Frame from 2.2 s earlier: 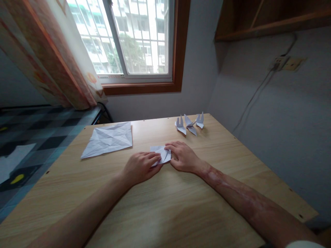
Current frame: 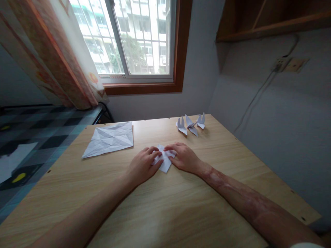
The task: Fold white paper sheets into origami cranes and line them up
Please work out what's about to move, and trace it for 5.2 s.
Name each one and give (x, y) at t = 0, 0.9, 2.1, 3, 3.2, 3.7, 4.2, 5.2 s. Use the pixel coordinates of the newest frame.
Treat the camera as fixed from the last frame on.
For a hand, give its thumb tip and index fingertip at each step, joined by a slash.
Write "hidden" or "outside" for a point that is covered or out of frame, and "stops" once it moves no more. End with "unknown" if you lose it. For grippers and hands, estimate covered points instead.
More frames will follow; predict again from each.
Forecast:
left hand: (163, 160)/(164, 156) (161, 159)/(162, 150) (159, 156)/(155, 152) (162, 161)/(160, 159) (162, 168)/(164, 161) (162, 168)/(164, 162) (162, 167)/(164, 161) (164, 170)/(164, 162)
right hand: (170, 157)/(164, 151) (168, 159)/(163, 153) (166, 163)/(162, 161) (167, 162)/(164, 161) stops

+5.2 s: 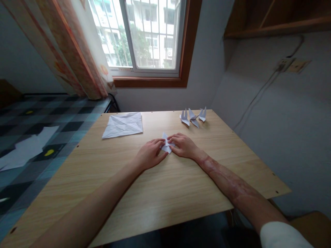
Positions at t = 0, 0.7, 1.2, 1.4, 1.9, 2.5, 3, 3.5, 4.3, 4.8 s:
left hand: (167, 153)/(167, 146) (168, 151)/(168, 146) (167, 151)/(168, 146) (167, 152)/(168, 146) (166, 152)/(168, 146) (165, 153)/(167, 146) (166, 152)/(167, 146) (166, 152)/(167, 146) (162, 146)/(162, 144) (161, 146)/(164, 145)
right hand: (170, 147)/(168, 145) (171, 149)/(169, 145) (171, 149)/(169, 146) (171, 150)/(168, 146) (170, 151)/(168, 146) (169, 155)/(166, 144) (167, 153)/(166, 145) (168, 150)/(167, 145) (173, 143)/(166, 135) (174, 139)/(170, 139)

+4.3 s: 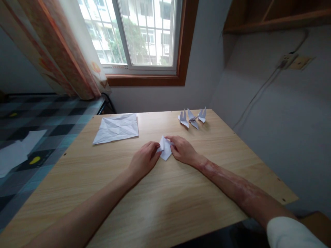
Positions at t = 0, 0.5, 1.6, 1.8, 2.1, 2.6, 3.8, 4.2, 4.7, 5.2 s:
left hand: (160, 151)/(160, 149) (159, 151)/(162, 150) (163, 157)/(165, 155) (163, 156)/(165, 154) (162, 154)/(163, 154) (156, 150)/(160, 151) (159, 152)/(160, 154) (164, 156)/(163, 150) (158, 146)/(157, 147) (154, 147)/(154, 143)
right hand: (172, 147)/(165, 139) (173, 142)/(168, 142) (171, 147)/(170, 142) (171, 147)/(170, 142) (173, 144)/(174, 144) (172, 148)/(167, 152) (164, 163)/(162, 159) (164, 163)/(163, 159) (164, 165)/(157, 152) (164, 166)/(156, 153)

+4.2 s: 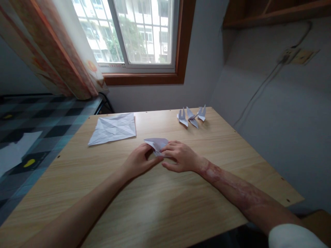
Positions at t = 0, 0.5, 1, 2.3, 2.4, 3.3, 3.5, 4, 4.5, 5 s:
left hand: (162, 157)/(162, 151) (156, 147)/(156, 147) (152, 148)/(152, 143) (151, 151)/(155, 144) (151, 152)/(155, 144) (154, 149)/(157, 150) (157, 153)/(160, 152) (158, 155)/(161, 153) (154, 150)/(154, 150) (155, 151)/(155, 146)
right hand: (163, 164)/(162, 159) (163, 166)/(156, 152) (163, 167)/(154, 154) (165, 154)/(167, 156) (165, 154)/(167, 156) (169, 150)/(165, 142) (168, 151)/(166, 150) (165, 158)/(164, 151) (164, 159)/(161, 149) (169, 145)/(165, 142)

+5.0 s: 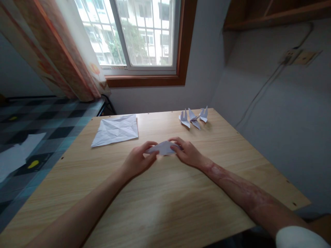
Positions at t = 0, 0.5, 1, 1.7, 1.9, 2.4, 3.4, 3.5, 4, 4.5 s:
left hand: (158, 153)/(157, 148) (157, 151)/(157, 146) (160, 155)/(163, 155) (162, 156)/(165, 152) (161, 156)/(165, 152) (161, 156)/(165, 152) (161, 156)/(164, 153) (161, 156)/(164, 153) (160, 154)/(163, 155) (157, 154)/(159, 155)
right hand: (171, 147)/(168, 143) (170, 149)/(168, 145) (170, 151)/(174, 159) (170, 151)/(170, 141) (170, 150)/(171, 143) (169, 150)/(171, 142) (174, 142)/(175, 143) (173, 142)/(174, 143) (170, 154)/(164, 155) (166, 163)/(160, 158)

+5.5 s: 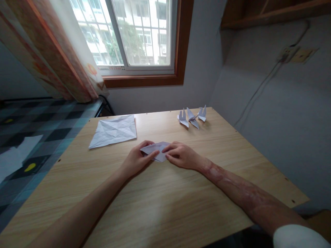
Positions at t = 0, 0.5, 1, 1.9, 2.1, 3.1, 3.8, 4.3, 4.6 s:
left hand: (159, 152)/(156, 147) (153, 152)/(155, 147) (149, 150)/(155, 152) (160, 158)/(161, 159) stops
right hand: (167, 157)/(165, 161) (170, 151)/(165, 151) (168, 153)/(162, 152) (165, 159)/(165, 157) (163, 160)/(166, 157) (168, 151)/(163, 141) (168, 152)/(162, 148) (167, 154)/(160, 152) (166, 154)/(161, 154)

